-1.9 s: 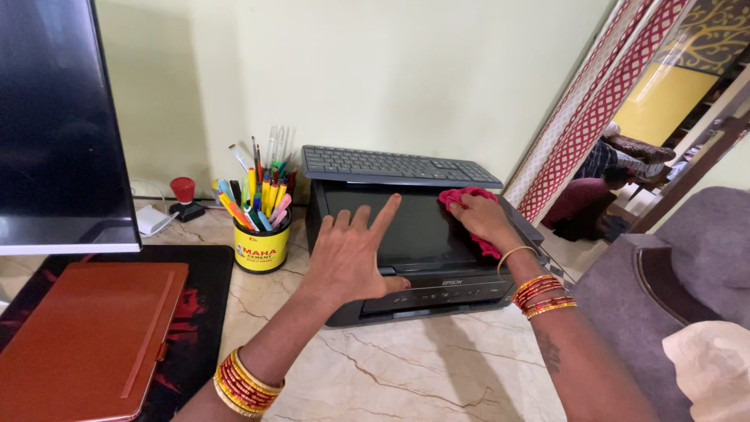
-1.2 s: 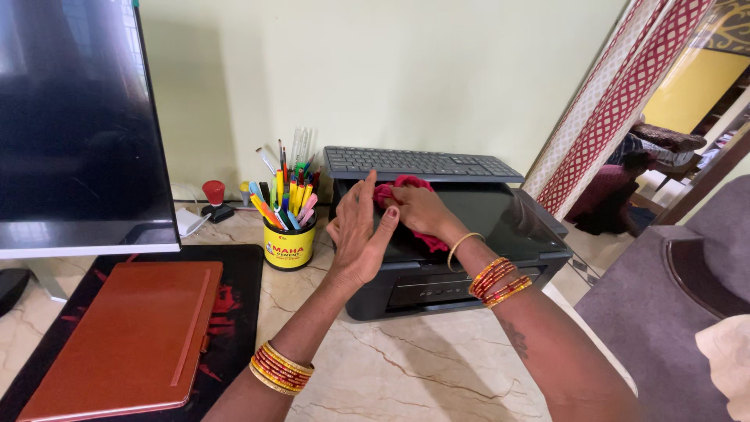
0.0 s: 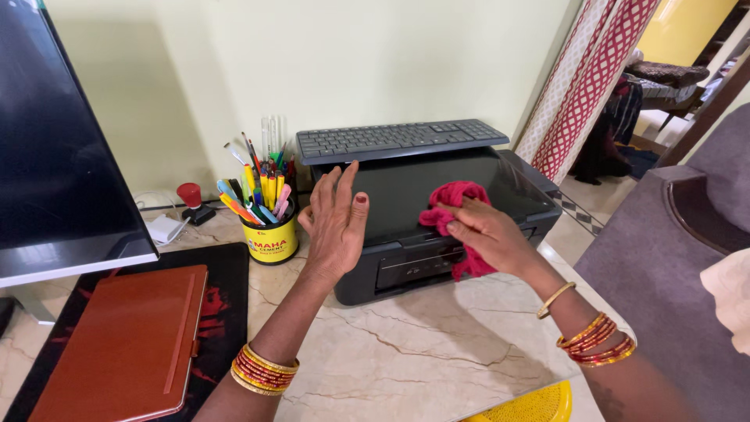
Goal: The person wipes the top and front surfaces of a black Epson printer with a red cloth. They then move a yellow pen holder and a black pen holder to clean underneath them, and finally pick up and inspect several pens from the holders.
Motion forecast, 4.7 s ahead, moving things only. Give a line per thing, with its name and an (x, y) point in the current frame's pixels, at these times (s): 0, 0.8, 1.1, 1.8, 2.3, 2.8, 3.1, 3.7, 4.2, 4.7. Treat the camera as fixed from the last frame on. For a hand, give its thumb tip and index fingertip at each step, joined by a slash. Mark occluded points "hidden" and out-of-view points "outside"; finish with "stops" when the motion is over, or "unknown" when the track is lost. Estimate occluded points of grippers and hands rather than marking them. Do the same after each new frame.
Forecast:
red cloth: (457, 215) (518, 187) (494, 162) (386, 174) (367, 205) (441, 218) (512, 204) (527, 180) (483, 154) (405, 165)
left hand: (362, 195)/(352, 164) (327, 189)/(315, 181) (319, 189)/(311, 185) (313, 193)/(304, 187) (312, 191)/(288, 182) (346, 197)/(316, 182) (343, 198)/(315, 183) (338, 194)/(313, 181) (331, 192)/(310, 179) (325, 192)/(306, 179)
right hand: (451, 228)/(440, 206) (506, 170)/(512, 173) (472, 160)/(478, 160) (353, 176)/(362, 179) (344, 226)/(339, 216) (432, 234)/(428, 222) (504, 206)/(505, 204) (513, 164)/(522, 172) (447, 151)/(461, 161) (362, 167)/(384, 176)

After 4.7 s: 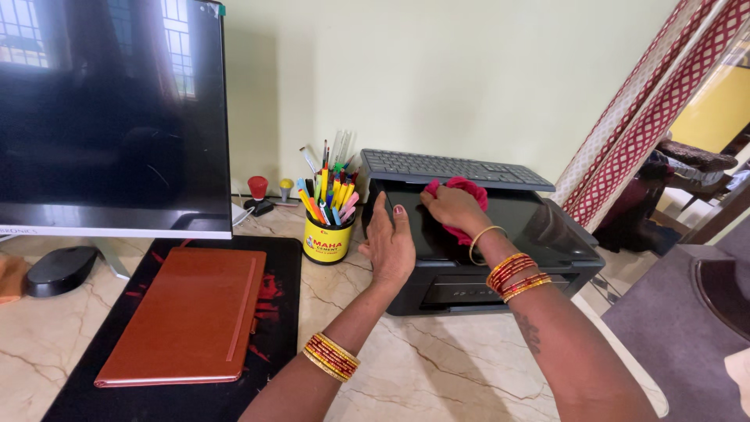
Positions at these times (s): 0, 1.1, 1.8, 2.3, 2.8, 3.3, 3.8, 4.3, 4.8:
red cloth: (462, 198) (446, 237) (563, 238) (603, 260) (570, 289) (552, 300) (560, 298) (526, 292) (445, 291)
left hand: (400, 208)/(380, 194) (410, 210)/(394, 189) (420, 219)/(409, 196) (435, 228)/(416, 198) (438, 237)/(418, 201) (418, 231)/(399, 204) (424, 267)/(405, 240) (421, 266)/(398, 253) (414, 269)/(399, 252)
right hand: (423, 193)/(439, 205) (434, 263)/(432, 240) (568, 249)/(569, 238) (619, 265)/(612, 253) (594, 283)/(585, 281) (573, 292)/(567, 298) (579, 286)/(597, 283) (529, 279)/(542, 274) (429, 307)/(432, 288)

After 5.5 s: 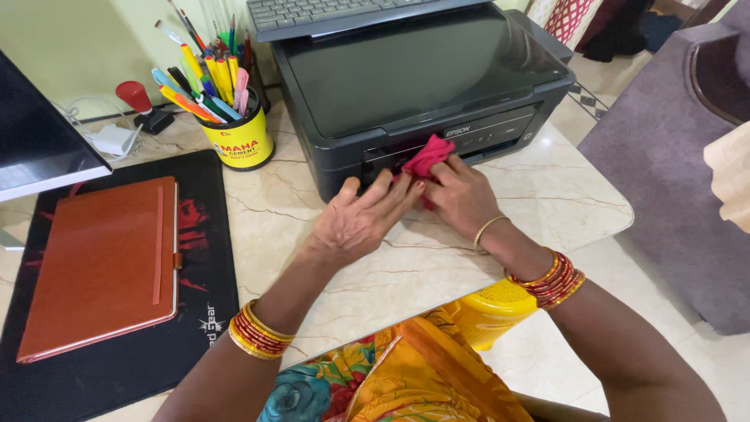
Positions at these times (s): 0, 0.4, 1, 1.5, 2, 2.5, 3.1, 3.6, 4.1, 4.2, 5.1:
red cloth: (428, 161) (447, 178) (425, 218) (423, 227) (448, 206) (462, 225) (429, 200) (433, 212) (445, 145) (448, 147) (435, 222)
left hand: (387, 217)/(412, 185) (441, 233)/(418, 166) (376, 241)/(372, 188) (374, 236)/(402, 206) (256, 210)/(271, 202) (416, 248)/(421, 232) (327, 194)/(337, 193) (443, 277)/(452, 229) (331, 220)/(354, 200) (335, 224)/(357, 200) (320, 243)/(356, 215)
right hand: (428, 199)/(420, 185) (460, 185)/(458, 165) (466, 206)/(481, 165) (480, 234)/(471, 216) (590, 130)/(575, 135) (622, 113)/(627, 86) (480, 182)/(491, 163) (364, 75)/outside outside outside (582, 193)/(593, 151)

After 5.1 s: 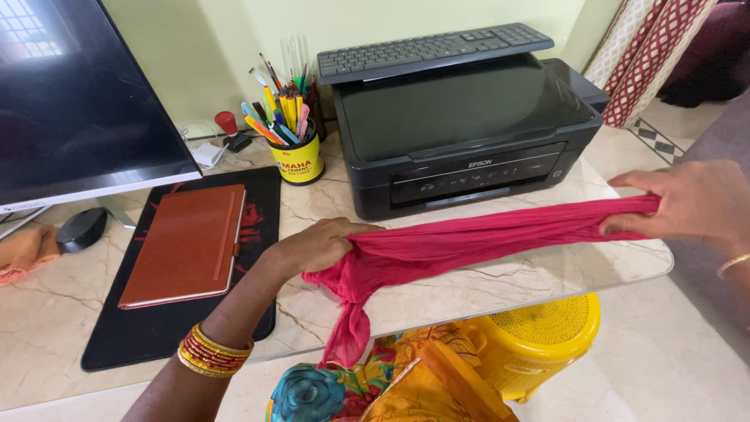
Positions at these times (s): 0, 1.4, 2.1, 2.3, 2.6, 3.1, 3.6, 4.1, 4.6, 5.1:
red cloth: (457, 244) (400, 222) (447, 127) (448, 127) (428, 128) (403, 113) (392, 115) (380, 92) (443, 75) (509, 91)
left hand: (350, 248)/(384, 229) (424, 264)/(424, 211) (368, 147)/(394, 116) (400, 165)/(409, 125) (390, 152)/(389, 127) (370, 121)/(366, 108) (346, 138)/(362, 128) (376, 118)/(359, 118) (446, 89)/(425, 79) (512, 106)/(494, 95)
right hand: (616, 230)/(630, 190) (421, 177)/(416, 157) (521, 134)/(501, 108) (504, 134)/(491, 107) (467, 139)/(477, 126) (445, 114)/(436, 107) (430, 137)/(421, 121) (396, 102)/(393, 91) (468, 77)/(464, 69) (548, 104)/(537, 93)

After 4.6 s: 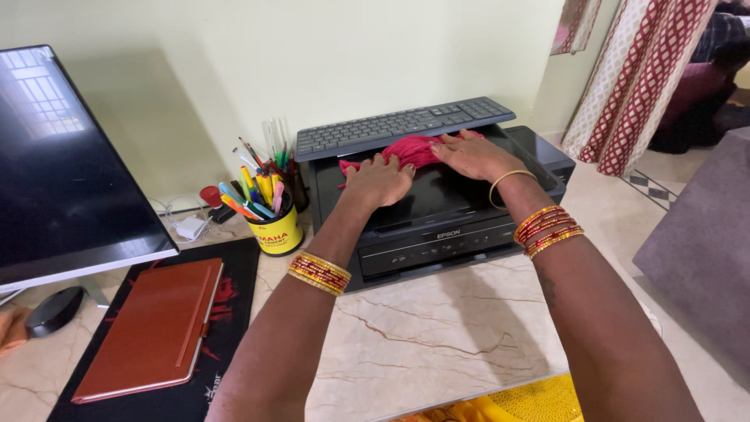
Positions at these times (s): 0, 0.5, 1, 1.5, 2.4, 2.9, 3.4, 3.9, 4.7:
red cloth: (410, 151) (472, 164) (425, 202) (329, 199) (391, 153) (484, 144) (534, 190) (418, 221) (277, 237)
left hand: (410, 166)/(394, 156) (471, 182)/(458, 169) (411, 235)/(403, 216) (324, 221)/(323, 223) (403, 165)/(379, 155) (496, 161)/(478, 154) (532, 208)/(523, 195) (412, 265)/(399, 218) (272, 250)/(275, 233)
right hand: (434, 151)/(432, 143) (511, 175)/(502, 163) (449, 231)/(452, 205) (333, 228)/(331, 210) (414, 145)/(417, 148) (508, 135)/(514, 143) (574, 200)/(562, 190) (427, 271)/(434, 237) (270, 230)/(273, 213)

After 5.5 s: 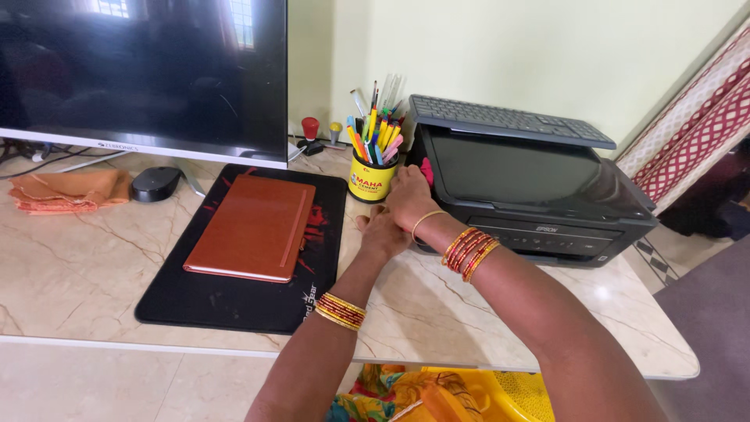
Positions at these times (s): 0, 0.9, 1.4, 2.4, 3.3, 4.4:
red cloth: (425, 172) (447, 241) (486, 259) (504, 242) (647, 246) (618, 255)
left hand: (412, 231)/(406, 214) (423, 264)/(416, 262) (463, 276)/(459, 272) (472, 249)/(476, 245) (616, 256)/(622, 242) (610, 283)/(610, 271)
right hand: (398, 208)/(402, 199) (450, 261)/(452, 255) (497, 271)/(501, 267) (519, 252)/(524, 231) (664, 246)/(674, 236) (598, 255)/(594, 256)

